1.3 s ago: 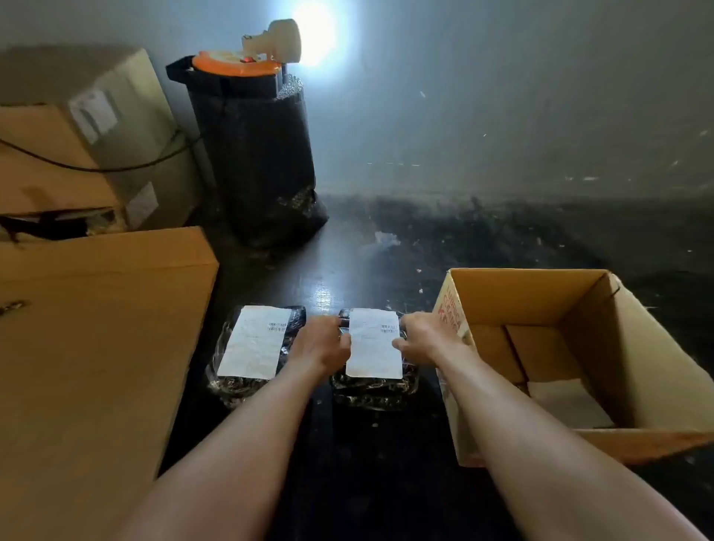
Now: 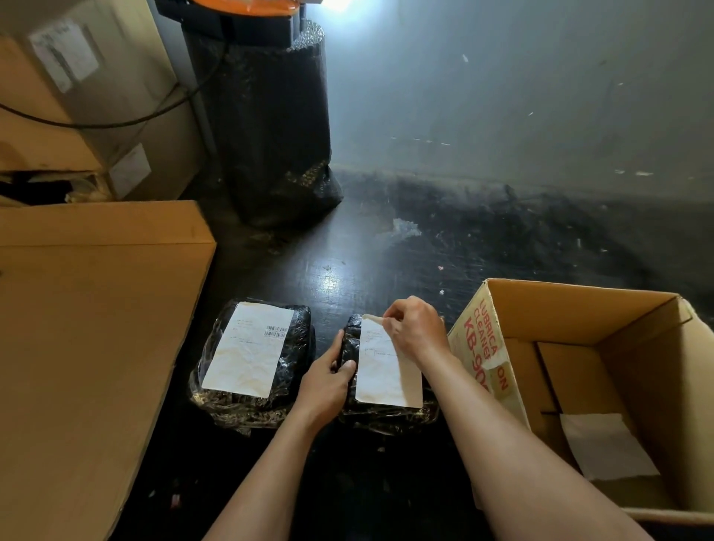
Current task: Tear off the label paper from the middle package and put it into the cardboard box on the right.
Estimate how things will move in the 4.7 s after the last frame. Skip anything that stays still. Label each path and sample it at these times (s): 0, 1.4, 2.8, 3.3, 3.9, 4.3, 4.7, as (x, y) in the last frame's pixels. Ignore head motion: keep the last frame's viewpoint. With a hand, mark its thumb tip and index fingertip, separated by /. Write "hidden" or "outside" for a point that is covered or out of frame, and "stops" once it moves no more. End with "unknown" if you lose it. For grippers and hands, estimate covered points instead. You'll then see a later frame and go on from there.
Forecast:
white paper label: (388, 363) (388, 371) (391, 375) (385, 380) (391, 380) stops
left hand: (352, 360)/(343, 326) (353, 359)/(342, 329) (386, 423)/(338, 349) (389, 420)/(344, 350) (389, 422)/(361, 351) (390, 421)/(345, 334) (387, 422)/(345, 338)
right hand: (383, 316)/(384, 321) (389, 340)/(388, 341) (395, 339)/(391, 340) (395, 365)/(389, 367) (404, 356)/(398, 356) stops

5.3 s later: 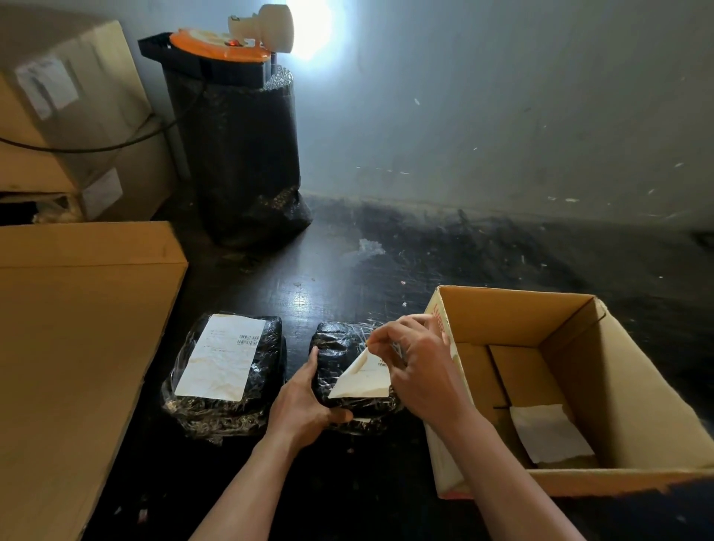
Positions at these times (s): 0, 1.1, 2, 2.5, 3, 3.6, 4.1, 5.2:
white paper label: (365, 377) (533, 332) (533, 386) (527, 392) (522, 383) (527, 384) (524, 384) (498, 447)
left hand: (356, 416)/(314, 340) (463, 382)/(435, 339) (493, 391)/(469, 347) (483, 390)/(457, 347) (481, 382)/(456, 343) (482, 382)/(457, 344) (485, 383)/(459, 344) (463, 381)/(443, 353)
right hand: (372, 345)/(366, 342) (566, 323)/(558, 303) (554, 380)/(556, 369) (547, 376)/(545, 370) (548, 374)/(547, 369) (547, 379)/(557, 374) (548, 373)/(550, 373) (510, 371)/(504, 355)

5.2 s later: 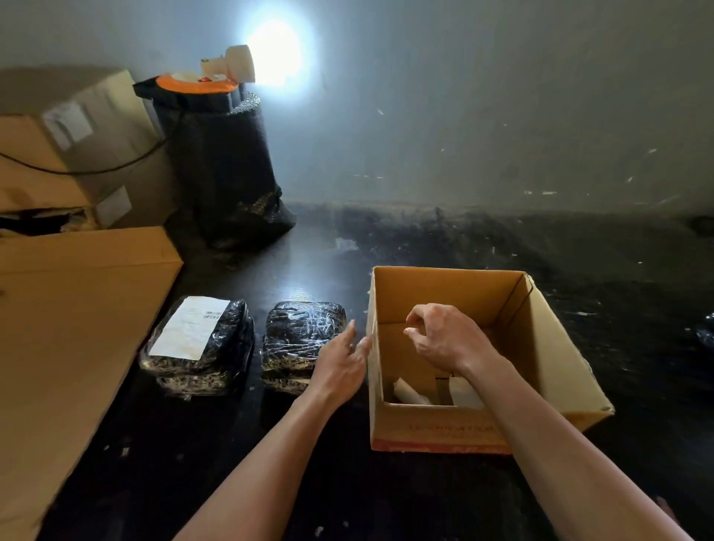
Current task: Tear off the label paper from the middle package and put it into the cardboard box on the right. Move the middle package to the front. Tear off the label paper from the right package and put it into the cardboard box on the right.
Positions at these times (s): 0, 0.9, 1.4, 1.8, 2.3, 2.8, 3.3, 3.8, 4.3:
black plastic-wrapped package: (303, 336) (306, 337) (296, 351) (279, 420) (277, 472) (281, 477) stops
left hand: (368, 335)/(360, 317) (290, 372)/(264, 320) (269, 395)/(252, 337) (240, 491)/(236, 408) outside/(236, 467) (234, 440)/(229, 406) (275, 388)/(272, 356) (281, 387)/(271, 339) (288, 385)/(268, 336)
right hand: (404, 325)/(406, 315) (303, 369)/(352, 322) (290, 390)/(337, 341) (261, 487)/(317, 417) outside/(317, 469) (286, 459)/(314, 417) (304, 383)/(326, 345) (310, 381)/(335, 342) (316, 375)/(331, 341)

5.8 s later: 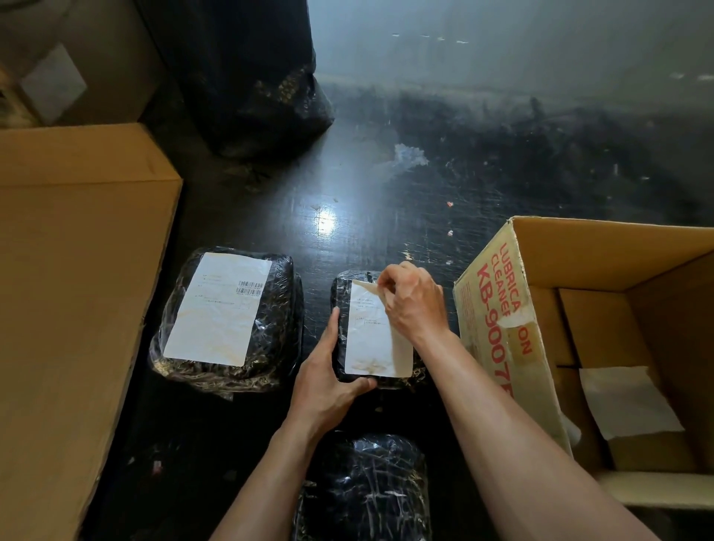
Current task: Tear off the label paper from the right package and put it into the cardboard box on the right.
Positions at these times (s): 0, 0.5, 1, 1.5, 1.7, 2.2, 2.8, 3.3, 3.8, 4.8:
white paper label: (377, 330) (378, 333) (378, 338) (378, 345) (378, 346) (383, 353) (387, 357) (389, 357) (390, 360) (433, 304)
right hand: (381, 281)/(380, 287) (378, 288)/(379, 294) (378, 292)/(377, 297) (385, 304)/(385, 307) (389, 307)/(387, 309) (399, 314)/(396, 313) (404, 322)/(401, 323) (404, 323)/(403, 325) (407, 328)/(406, 329) (467, 269)/(463, 265)

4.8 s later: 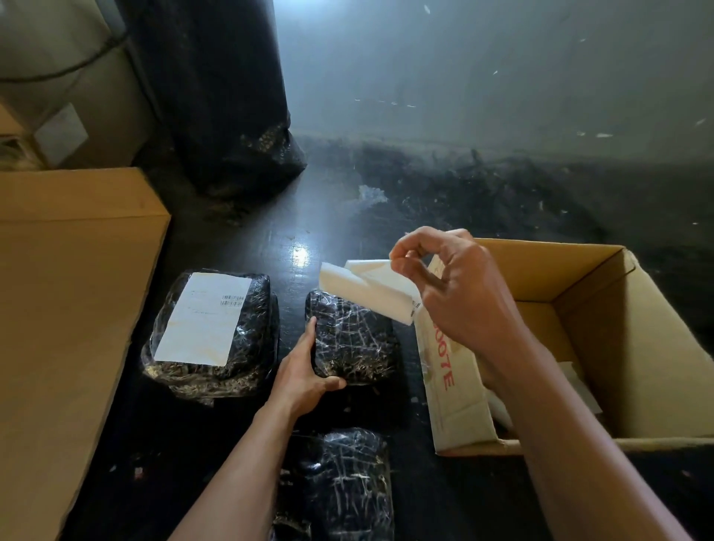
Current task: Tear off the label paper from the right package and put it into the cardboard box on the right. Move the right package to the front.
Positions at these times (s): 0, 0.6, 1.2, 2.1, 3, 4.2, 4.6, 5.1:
white paper label: (371, 289) (450, 296) (526, 320) (510, 313) (505, 329) (510, 381) stops
left hand: (347, 384)/(313, 313) (408, 344)/(375, 299) (495, 358)/(473, 294) (494, 342)/(462, 297) (496, 343)/(465, 297) (433, 337)/(416, 311) (342, 349)/(326, 321) (340, 357)/(308, 324)
right hand: (394, 264)/(389, 260) (486, 289)/(483, 267) (577, 319)/(577, 308) (541, 315)/(547, 314) (530, 325)/(557, 326) (454, 314)/(456, 286) (371, 340)/(380, 320) (353, 374)/(402, 318)

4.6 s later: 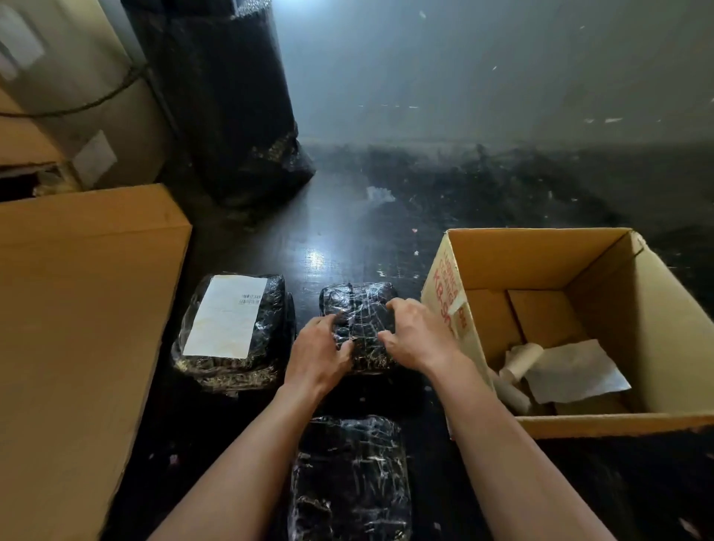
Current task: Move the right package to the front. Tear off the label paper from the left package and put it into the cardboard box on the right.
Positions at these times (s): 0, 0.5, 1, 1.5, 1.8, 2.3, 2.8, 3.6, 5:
black plastic-wrapped package: (359, 326) (363, 327) (360, 328) (353, 432) (348, 455) (346, 449) (353, 451) stops
left hand: (354, 339)/(338, 315) (353, 348)/(322, 319) (352, 386)/(318, 321) outside/(294, 432) outside/(288, 467) outside/(284, 463) (249, 459)/(229, 411) (200, 368)/(184, 303) (204, 368)/(191, 293)
right hand: (380, 330)/(388, 311) (367, 364)/(412, 310) (366, 374)/(410, 314) outside/(411, 440) outside/(407, 472) outside/(398, 478) (313, 461)/(339, 400) (228, 360)/(252, 307) (244, 282)/(235, 284)

